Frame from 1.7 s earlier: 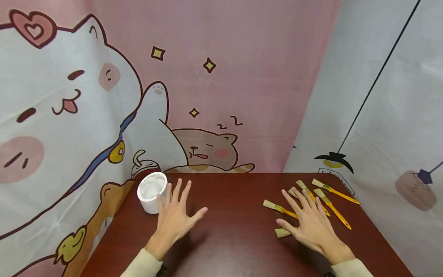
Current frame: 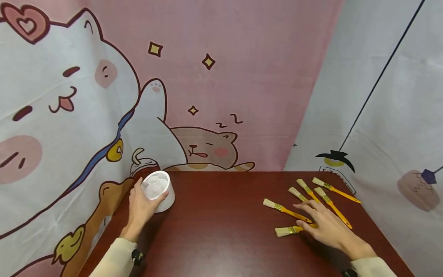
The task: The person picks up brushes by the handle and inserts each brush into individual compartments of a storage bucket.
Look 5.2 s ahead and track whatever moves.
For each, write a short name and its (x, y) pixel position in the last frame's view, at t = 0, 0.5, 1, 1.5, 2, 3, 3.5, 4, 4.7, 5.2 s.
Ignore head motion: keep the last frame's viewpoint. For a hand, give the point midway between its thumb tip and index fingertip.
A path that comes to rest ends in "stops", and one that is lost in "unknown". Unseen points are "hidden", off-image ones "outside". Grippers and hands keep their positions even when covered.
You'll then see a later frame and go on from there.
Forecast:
white round compartment bucket: (159, 191) (175, 194) (189, 198) (204, 202) (215, 204) (229, 211) stops
yellow-handled paintbrush: (284, 210) (284, 210) (284, 210) (284, 210) (284, 210) (278, 207) (279, 208) (278, 208) (272, 199) (269, 196)
left hand: (158, 187) (174, 189) (189, 194) (205, 198) (217, 200) (232, 207) stops
right hand: (300, 215) (296, 211) (291, 209) (287, 209) (284, 208) (283, 209) (283, 210) (283, 210) (277, 202) (273, 198)

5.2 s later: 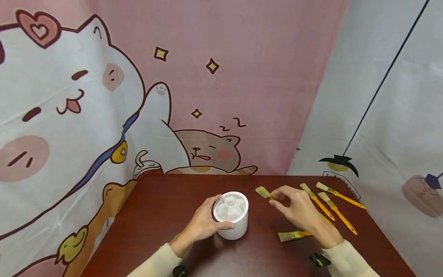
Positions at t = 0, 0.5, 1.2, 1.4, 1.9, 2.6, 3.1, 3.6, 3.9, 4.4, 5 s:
yellow-handled paintbrush: (272, 199) (264, 196) (248, 198) (244, 197) (235, 197) (231, 206) (231, 212) (231, 215) (229, 218) (223, 218) (223, 218)
right hand: (275, 201) (268, 197) (255, 198) (251, 198) (243, 198) (240, 207) (241, 213) (241, 218) (239, 218) (247, 219) (276, 218)

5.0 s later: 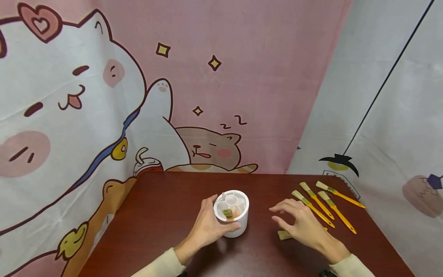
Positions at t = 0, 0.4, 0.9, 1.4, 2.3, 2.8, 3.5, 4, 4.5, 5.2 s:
yellow-handled paintbrush: (289, 235) (289, 235) (289, 235) (300, 236) (299, 233) (302, 232) (296, 232) (291, 228) (288, 227) (280, 230)
right hand: (276, 216) (292, 221) (298, 229) (298, 233) (299, 236) (300, 235) (296, 234) (293, 228) (288, 225) (281, 222)

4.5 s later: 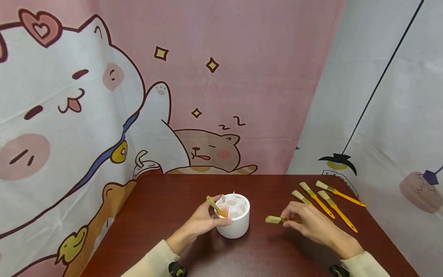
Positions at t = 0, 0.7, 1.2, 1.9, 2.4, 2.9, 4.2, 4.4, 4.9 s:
yellow-handled paintbrush: (285, 220) (279, 218) (274, 211) (260, 202) (252, 200) (244, 202) (237, 206) (237, 207) (237, 210)
right hand: (288, 224) (281, 221) (276, 214) (263, 207) (256, 205) (249, 207) (242, 210) (243, 211) (243, 215)

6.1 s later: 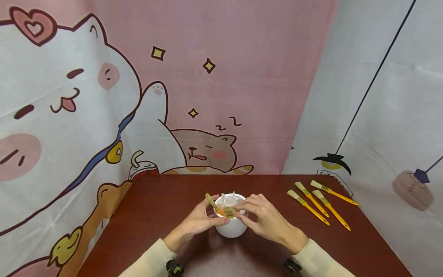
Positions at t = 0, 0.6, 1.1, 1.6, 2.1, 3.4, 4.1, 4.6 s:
yellow-handled paintbrush: (231, 213) (218, 199) stops
yellow-handled paintbrush: (308, 207) (308, 207) (308, 207) (308, 207) (308, 207) (308, 207) (293, 199) (294, 199)
right hand: (240, 215) (260, 201) (275, 197) (284, 196) (297, 196) (307, 202) stops

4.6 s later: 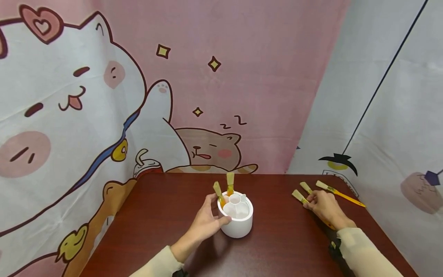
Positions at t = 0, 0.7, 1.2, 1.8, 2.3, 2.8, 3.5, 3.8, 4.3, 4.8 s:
yellow-handled paintbrush: (307, 202) (306, 202) (303, 200) (293, 198) (291, 199) (285, 198) (276, 200) (273, 199) (268, 200) (261, 199)
right hand: (312, 204) (311, 204) (307, 203) (298, 202) (295, 202) (289, 201) (278, 200) (275, 198) (267, 197) (260, 196)

